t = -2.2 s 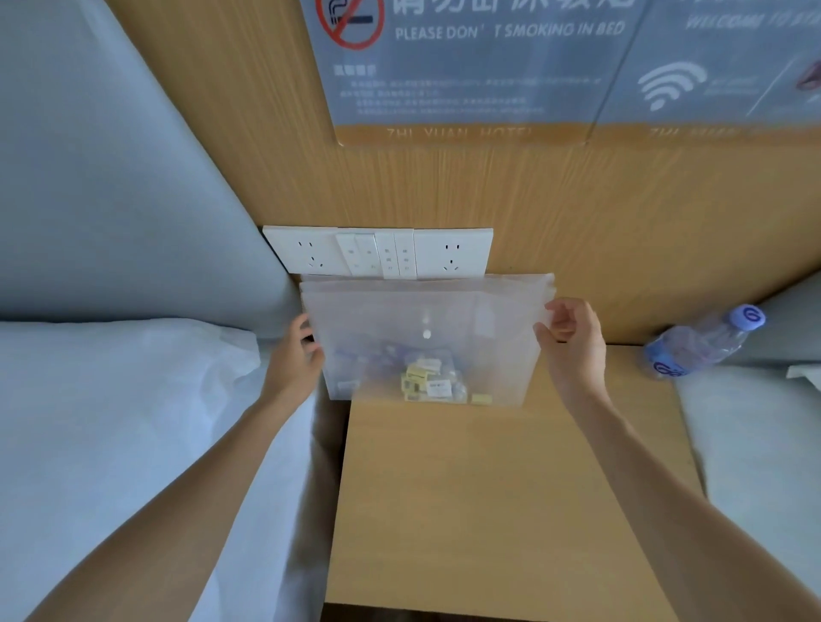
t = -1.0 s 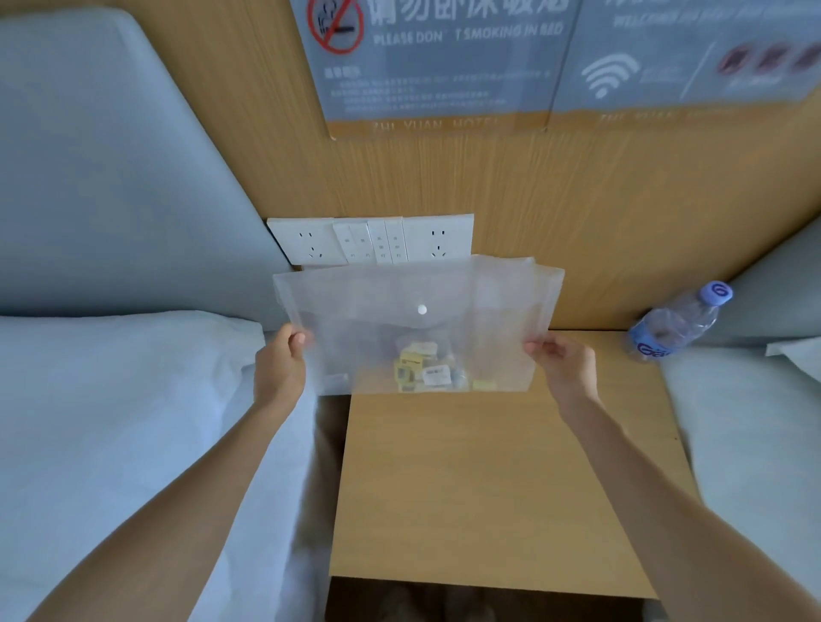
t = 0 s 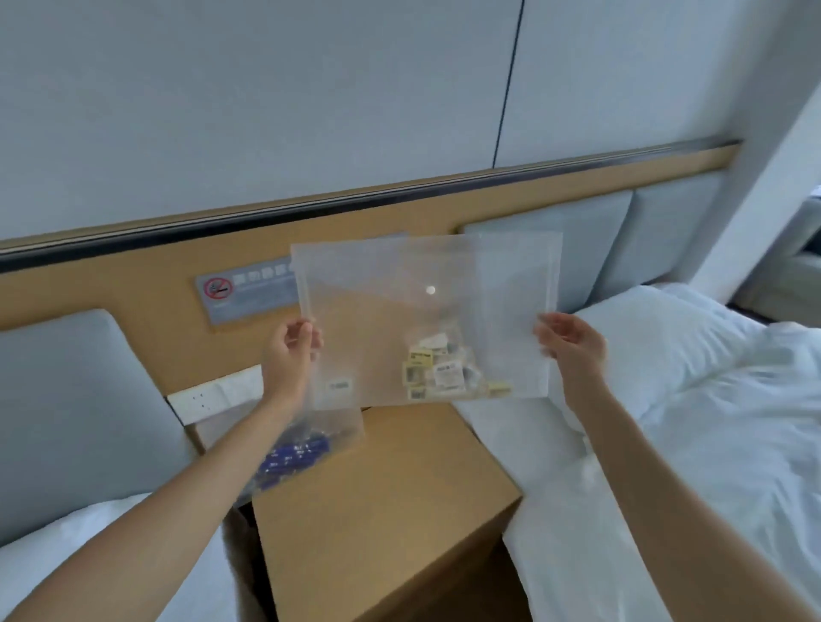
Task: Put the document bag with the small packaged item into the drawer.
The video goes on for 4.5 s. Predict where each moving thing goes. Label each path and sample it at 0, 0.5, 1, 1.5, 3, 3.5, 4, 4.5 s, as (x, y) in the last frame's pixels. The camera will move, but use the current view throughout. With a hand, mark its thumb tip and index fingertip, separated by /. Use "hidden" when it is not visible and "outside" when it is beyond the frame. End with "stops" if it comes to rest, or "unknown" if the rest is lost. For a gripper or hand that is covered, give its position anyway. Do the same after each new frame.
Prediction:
clear document bag with small packaged items: (430, 321) (817, 442) hidden hidden hidden hidden hidden hidden
left hand: (308, 322)/(315, 321) (619, 354)/(623, 353) outside unknown
right hand: (538, 330)/(540, 318) outside unknown

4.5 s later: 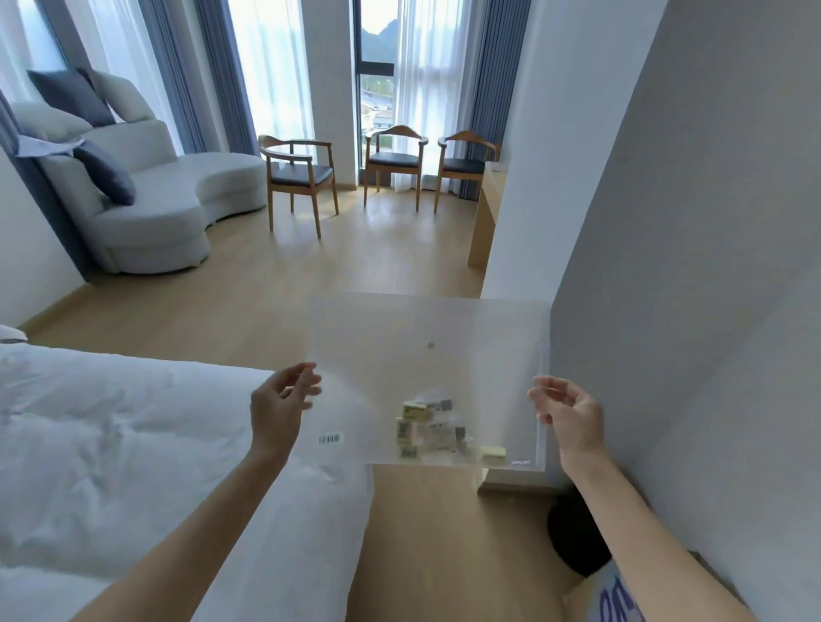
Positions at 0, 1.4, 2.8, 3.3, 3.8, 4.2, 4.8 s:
clear document bag with small packaged items: (428, 381) (417, 191) (459, 150) (488, 149) (508, 160) (514, 171) (513, 173)
left hand: (308, 369)/(312, 363) (373, 181)/(375, 181) (433, 139)/(434, 140) (472, 138)/(473, 138) (504, 150)/(506, 151) (512, 158)/(515, 158) (509, 162)/(514, 163)
right hand: (529, 388)/(535, 380) (456, 193)/(457, 190) (483, 152)/(484, 151) (505, 155)/(506, 155) (514, 167)/(515, 166) (521, 179)/(521, 179) (519, 180)/(525, 182)

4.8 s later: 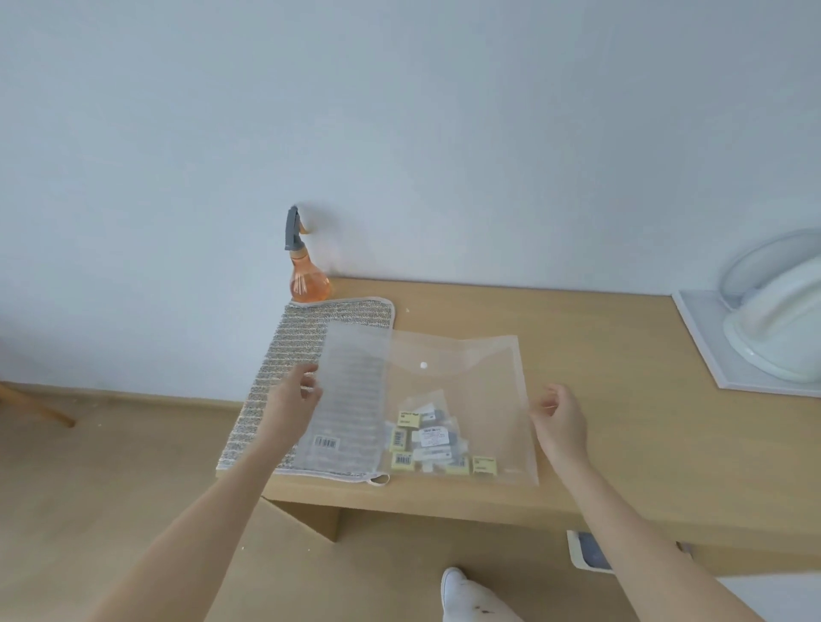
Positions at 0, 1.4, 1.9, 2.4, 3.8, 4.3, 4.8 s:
wooden desk drawer: (404, 503) (404, 503) (404, 503) (416, 493) outside outside outside
left hand: (317, 386)/(317, 368) (367, 584)/(351, 563) (352, 520)/(375, 516) (344, 498)/(377, 494) outside outside outside
right hand: (532, 407)/(542, 389) (490, 566)/(500, 550) (532, 524)/(489, 516) (537, 519)/(490, 502) outside outside outside

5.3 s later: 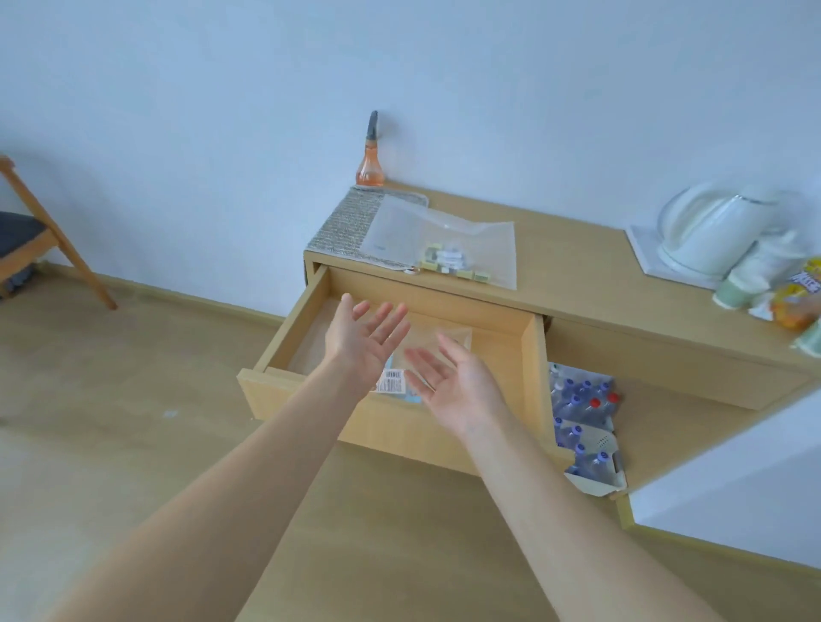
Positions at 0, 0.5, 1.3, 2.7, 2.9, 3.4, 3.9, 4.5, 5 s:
clear document bag with small packaged items: (441, 244) (441, 244) (445, 240) (423, 272) (416, 285) (403, 306) (401, 311) (387, 315) (378, 315)
left hand: (356, 295)/(379, 304) (423, 269)/(421, 237) (420, 280)/(424, 241) (345, 333)/(388, 291) (335, 356)/(377, 309) (321, 392)/(360, 343) (341, 377)/(367, 344) (348, 366)/(354, 362) (341, 370)/(344, 376)
right hand: (429, 335)/(427, 340) (473, 277)/(494, 234) (450, 290)/(471, 249) (466, 350)/(451, 308) (455, 368)/(442, 326) (442, 396)/(431, 352) (433, 389)/(428, 360) (422, 392)/(419, 371) (418, 393)/(410, 379)

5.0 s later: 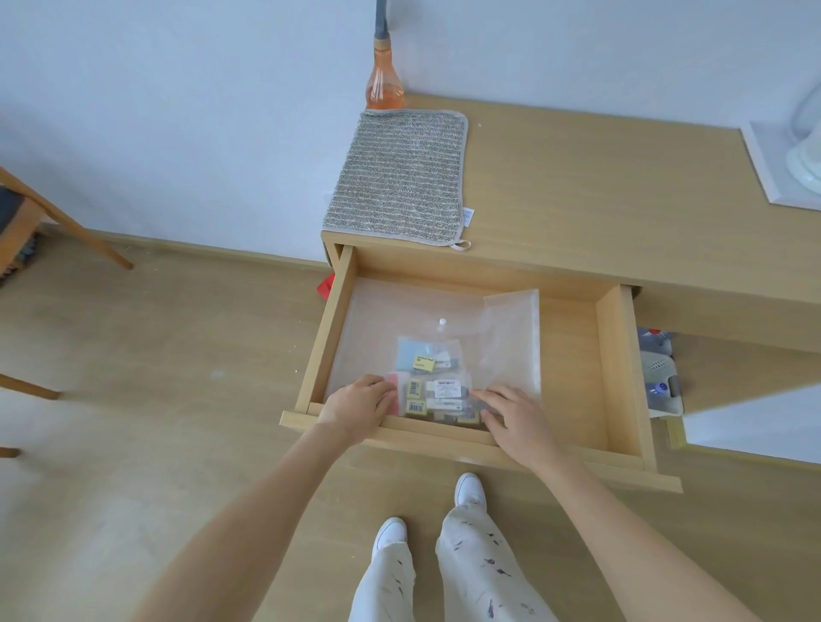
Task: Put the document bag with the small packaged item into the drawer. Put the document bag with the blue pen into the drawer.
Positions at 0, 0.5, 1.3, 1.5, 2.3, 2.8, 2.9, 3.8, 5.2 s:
wooden desk drawer: (477, 368) (477, 368) (477, 368) (477, 368) (476, 345) (473, 313) (473, 311) (471, 303) (474, 269)
left hand: (391, 390)/(393, 387) (410, 376)/(414, 352) (419, 391)/(413, 355) (427, 435)/(434, 374) (408, 424)/(438, 368) (434, 323)/(445, 263) (438, 314)/(446, 253) (440, 265)/(450, 222) (631, 321)/(714, 256)
right hand: (483, 407)/(471, 386) (481, 389)/(481, 361) (469, 396)/(473, 367) (467, 421)/(476, 379) (481, 435)/(500, 387) (509, 338)/(537, 277) (515, 329)/(544, 266) (524, 274)/(538, 229) (692, 363)/(772, 292)

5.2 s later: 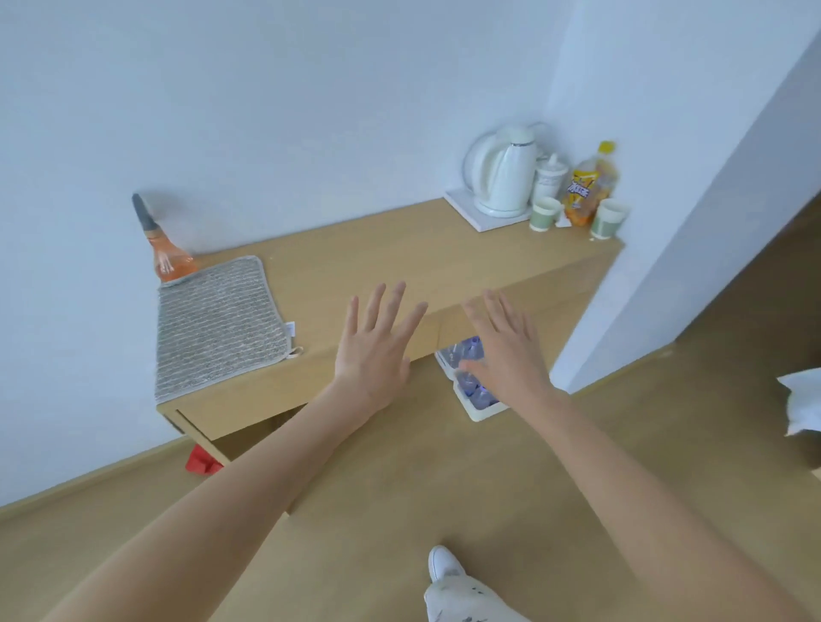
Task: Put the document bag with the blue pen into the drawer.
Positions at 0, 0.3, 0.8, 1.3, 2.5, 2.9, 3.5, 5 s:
left hand: (410, 347)/(423, 291) (547, 383)/(568, 324) outside outside outside outside outside outside
right hand: (459, 353)/(467, 293) (596, 403)/(629, 340) outside outside outside outside outside outside

